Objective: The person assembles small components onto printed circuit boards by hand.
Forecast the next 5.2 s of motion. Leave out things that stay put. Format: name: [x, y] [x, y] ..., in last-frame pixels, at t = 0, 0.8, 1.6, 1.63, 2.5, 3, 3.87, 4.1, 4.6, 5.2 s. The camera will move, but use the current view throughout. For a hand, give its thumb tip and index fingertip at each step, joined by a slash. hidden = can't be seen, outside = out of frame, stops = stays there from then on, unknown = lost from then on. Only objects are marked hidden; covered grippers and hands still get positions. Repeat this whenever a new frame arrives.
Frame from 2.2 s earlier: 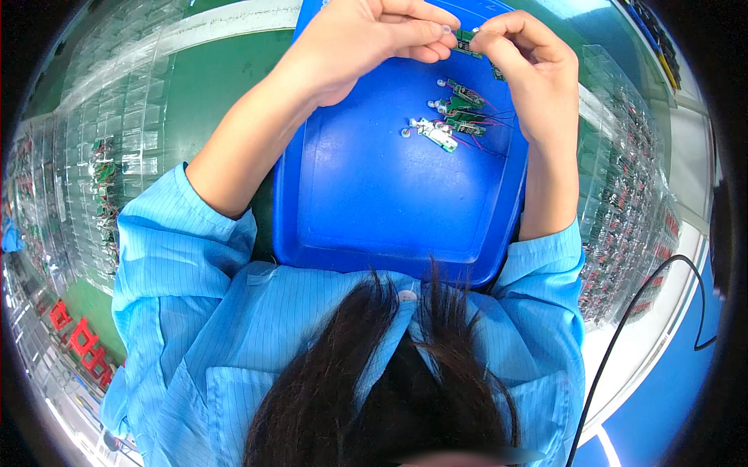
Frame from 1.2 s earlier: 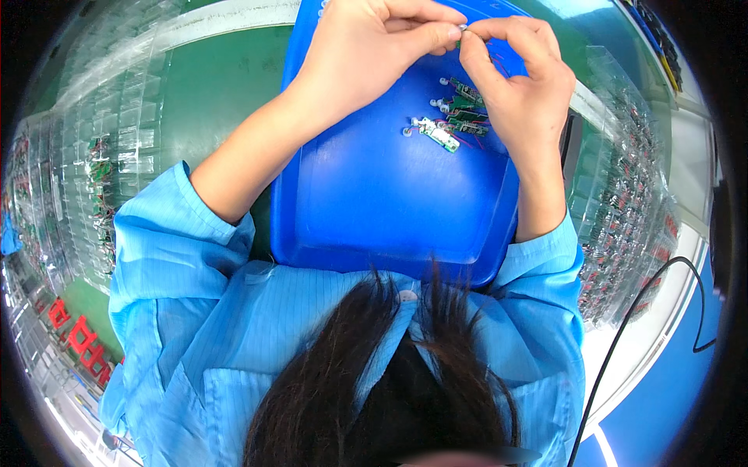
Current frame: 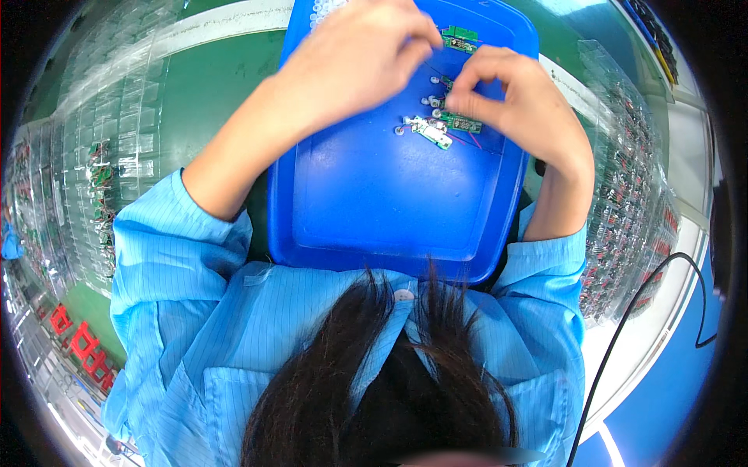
small green circuit board with wires: [462, 34] [469, 36] hidden hidden hidden hidden [469, 96] [464, 113] [467, 120] [467, 120]
small green circuit board with wires: [460, 44] [460, 44] [460, 44] [460, 44] [460, 44] [460, 44] [460, 44] [460, 44] [463, 41] [475, 37]
left hand: [425, 48]/[426, 34] [439, 4]/[439, 7] [443, 44]/[445, 43] [442, 45]/[445, 41] [433, 33]/[447, 27] [444, 33]/[448, 28] [448, 90]/[448, 87] [432, 111]/[432, 98] outside outside
right hand: [452, 99]/[460, 89] [473, 27]/[467, 34] [464, 38]/[462, 41] [463, 37]/[463, 40] [465, 36]/[470, 32] [465, 34]/[468, 28] [455, 89]/[458, 79] [449, 114]/[452, 102] [459, 40]/[458, 19] [462, 35]/[463, 21]

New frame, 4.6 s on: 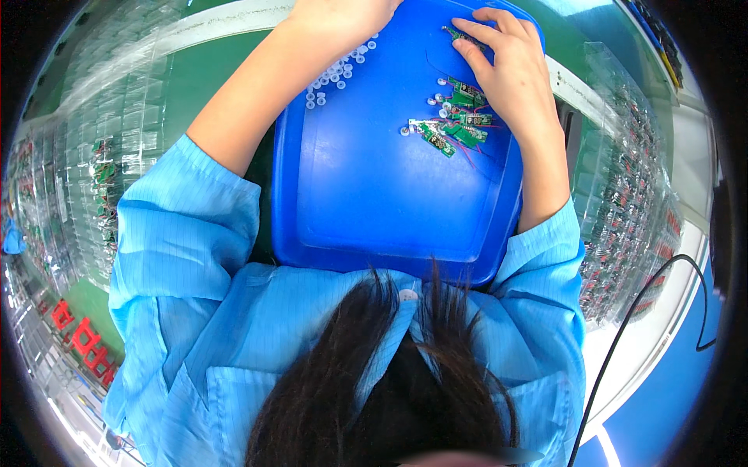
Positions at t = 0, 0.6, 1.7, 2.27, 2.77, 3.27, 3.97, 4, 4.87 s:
small green circuit board with wires: [466, 40] [478, 36] [478, 67] [491, 67] hidden hidden [481, 75] [481, 77] hidden
left hand: outside outside [454, 33]/[451, 43] [431, 31]/[444, 21] [447, 36]/[454, 25] [452, 34]/[456, 30] [452, 46]/[454, 37] [451, 47]/[453, 38] [421, 133]/[469, 59]
right hand: [462, 39]/[461, 18] [465, 34]/[466, 21] [464, 41]/[463, 33] [474, 37]/[478, 35] [473, 39]/[481, 42] [472, 38]/[479, 30] [469, 48]/[465, 44] [468, 47]/[465, 42] [469, 143]/[481, 93]

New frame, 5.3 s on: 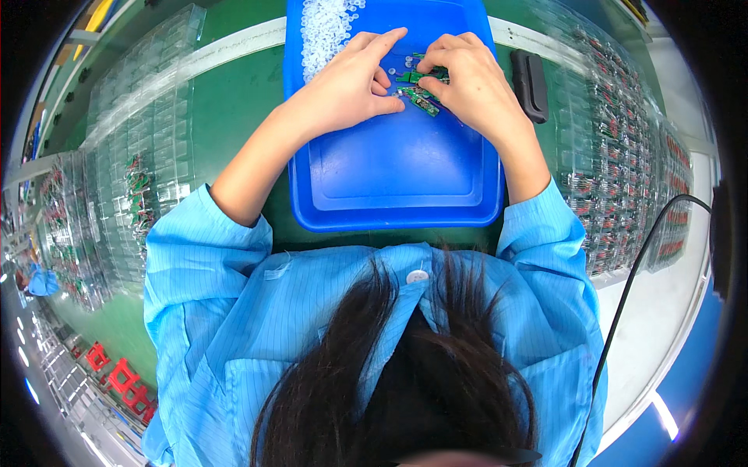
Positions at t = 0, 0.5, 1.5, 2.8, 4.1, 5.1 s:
blue plastic tray: [395, 112] [395, 112] [395, 112] [404, 93] [395, 105] [395, 105]
bunch of capped circuit boards: [423, 86] [434, 85] [405, 68] [397, 100] hidden hidden
left hand: [399, 109]/[403, 34] [413, 101]/[436, 26] [374, 100]/[404, 28] [378, 103]/[380, 90] [127, 151]/[137, 122] [240, 88]/[267, 67]
right hand: [426, 79]/[424, 63] [453, 79]/[457, 55] [419, 78]/[426, 62] [492, 42]/[496, 38] [603, 234]/[607, 229] [578, 177]/[576, 163]

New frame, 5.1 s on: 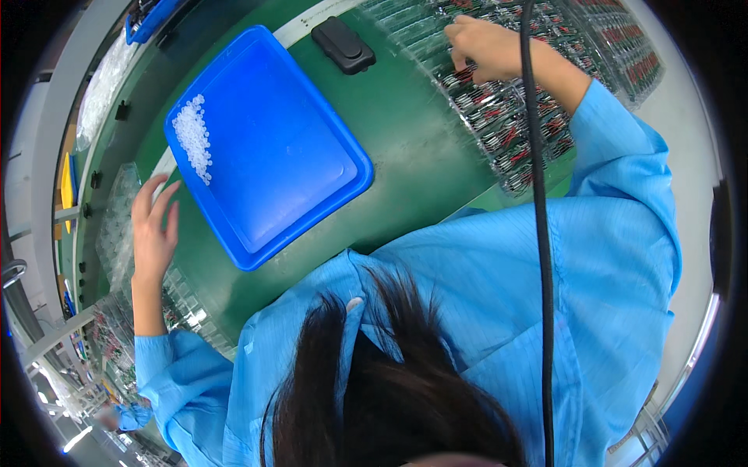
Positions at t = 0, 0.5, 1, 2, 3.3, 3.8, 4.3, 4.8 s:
bunch of uncapped circuit boards: [465, 70] [301, 104] [215, 102] [231, 67] [197, 105] stops
left hand: [170, 205]/[175, 183] [334, 112]/[323, 89] [241, 99]/[234, 107] [248, 76]/[247, 51] [208, 119]/[208, 115] [216, 126]/[217, 126] [204, 117]/[205, 110] [216, 130]/[212, 132]
right hand: [482, 74]/[468, 64] [333, 92]/[324, 78] [236, 90]/[249, 78] [268, 72]/[266, 65] [257, 80]/[250, 75] [250, 81]/[250, 74] [247, 94]/[239, 90] [259, 85]/[255, 77]

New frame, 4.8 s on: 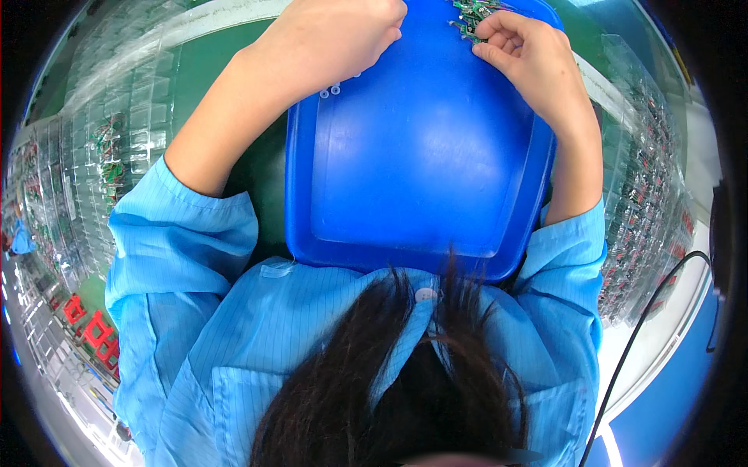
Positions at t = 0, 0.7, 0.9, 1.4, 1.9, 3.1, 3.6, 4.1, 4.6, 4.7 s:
small green circuit board with wires: hidden [502, 50] [503, 44] [507, 38] [513, 30] [513, 41] [517, 38] [486, 70] [456, 103] [456, 103]
small translucent plastic cap: hidden hidden hidden hidden [468, 11] [473, 14] [464, 12] [446, 53] [427, 94] [427, 94]
left hand: [389, 31]/[381, 27] [436, 3]/[449, 12] [441, 5]/[453, 15] [450, 23]/[448, 28] [454, 18]/[466, 16] [455, 22]/[463, 13] [449, 21]/[460, 15] [425, 96]/[428, 86] outside outside
right hand: [482, 47]/[483, 32] [497, 51]/[487, 34] [505, 33]/[485, 24] [467, 26]/[462, 28] [486, 20]/[492, 17] [484, 25]/[490, 15] [477, 23]/[481, 9] [440, 100]/[450, 89] [476, 28]/[477, 17] [473, 34]/[471, 19]

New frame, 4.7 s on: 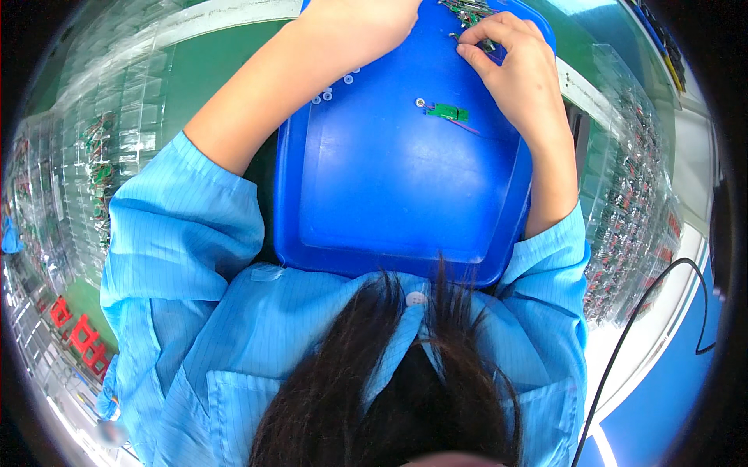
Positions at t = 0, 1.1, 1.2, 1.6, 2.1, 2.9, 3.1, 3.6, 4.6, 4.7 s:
small green circuit board with wires: [482, 44] [465, 63] [467, 71] hidden hidden [505, 54] [516, 57] [504, 63] [480, 84] [481, 83]
left hand: outside [441, 36]/[445, 43] [454, 39]/[456, 45] [454, 40]/[455, 48] [458, 51]/[448, 55] [449, 37]/[457, 24] [445, 32]/[457, 25] [450, 37]/[458, 26] [437, 70]/[442, 64] [430, 80]/[430, 77]
right hand: [465, 45]/[464, 30] [464, 48]/[466, 27] [473, 51]/[465, 36] [467, 43]/[456, 46] [466, 56]/[462, 54] [491, 42]/[494, 47] [473, 39]/[477, 45] [478, 44]/[485, 44] [451, 77]/[461, 69] [443, 92]/[454, 85]

